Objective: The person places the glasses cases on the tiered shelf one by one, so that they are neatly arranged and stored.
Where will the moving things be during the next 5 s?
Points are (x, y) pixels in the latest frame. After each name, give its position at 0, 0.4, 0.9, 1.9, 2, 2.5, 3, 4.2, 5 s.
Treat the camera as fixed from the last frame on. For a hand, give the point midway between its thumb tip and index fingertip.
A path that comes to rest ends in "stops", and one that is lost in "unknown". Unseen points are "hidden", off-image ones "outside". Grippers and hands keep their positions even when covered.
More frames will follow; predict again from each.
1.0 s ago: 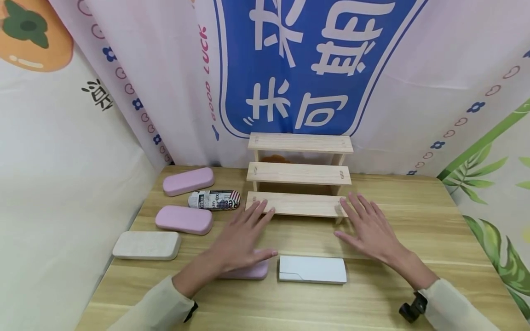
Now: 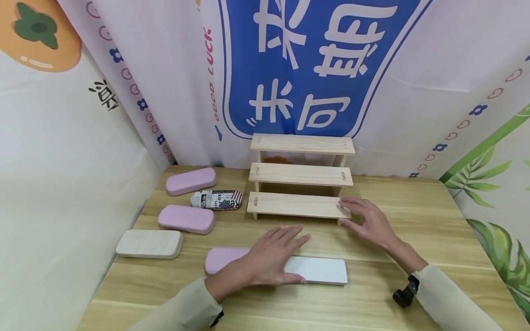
white rectangular glasses case: (314, 270) (314, 270) (314, 270) (314, 271) (313, 271) (313, 271) (312, 266) (305, 207) (309, 166)
left hand: (300, 256) (308, 262) (310, 267) (305, 270) (305, 269) (305, 269) (302, 263) (296, 207) (299, 166)

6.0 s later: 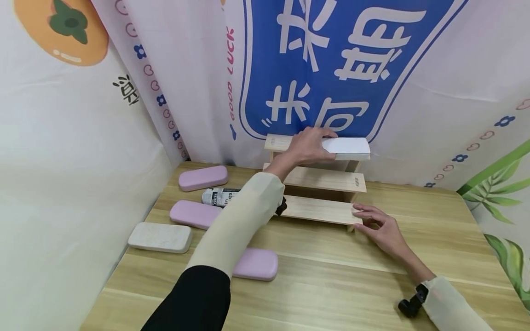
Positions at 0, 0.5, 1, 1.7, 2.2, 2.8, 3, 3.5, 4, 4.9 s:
white rectangular glasses case: (339, 148) (342, 149) (344, 148) (348, 147) stops
left hand: (329, 147) (334, 147) (336, 147) (340, 145) (341, 144) (343, 143) (344, 142) (351, 143) (343, 147) (334, 163)

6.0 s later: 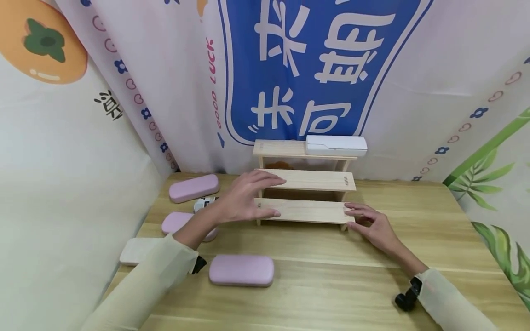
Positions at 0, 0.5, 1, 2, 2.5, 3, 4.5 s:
pink glasses case: (241, 270) (241, 270) (241, 270) (244, 270) (243, 270) (243, 270) (240, 247)
left hand: (275, 199) (259, 220) (249, 242) (234, 271) (234, 269) (234, 269) (230, 246)

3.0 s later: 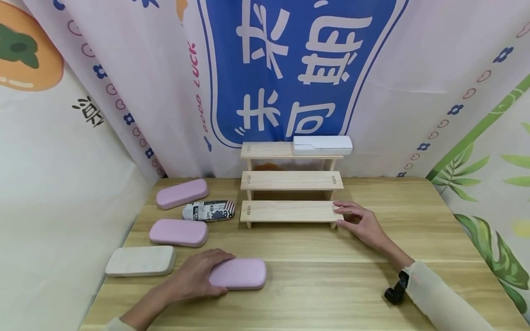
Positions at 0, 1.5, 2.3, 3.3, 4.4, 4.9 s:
pink glasses case: (234, 274) (230, 251) (229, 231) (235, 201) (240, 166) (242, 158)
left hand: (225, 273) (219, 250) (219, 232) (225, 202) (228, 166) (232, 158)

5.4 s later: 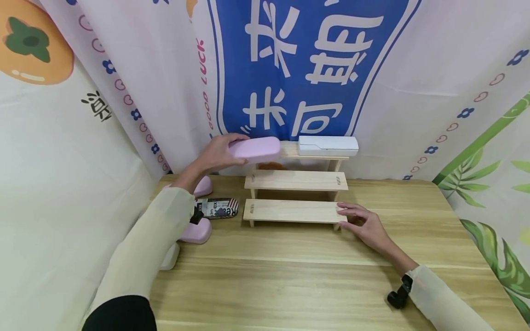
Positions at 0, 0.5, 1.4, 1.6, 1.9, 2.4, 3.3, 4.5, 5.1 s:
pink glasses case: (252, 150) (258, 148) (265, 145) (264, 145) (265, 144) (269, 146) stops
left hand: (241, 151) (247, 148) (254, 145) (254, 146) (254, 145) (258, 145) (260, 145) (245, 152) (234, 171)

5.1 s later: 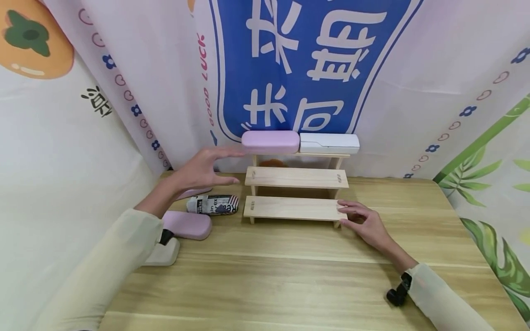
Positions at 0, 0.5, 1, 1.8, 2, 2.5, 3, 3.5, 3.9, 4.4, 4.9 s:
left hand: (235, 168) (218, 188) (203, 206) (175, 235) (167, 242) (158, 249) (153, 250) stops

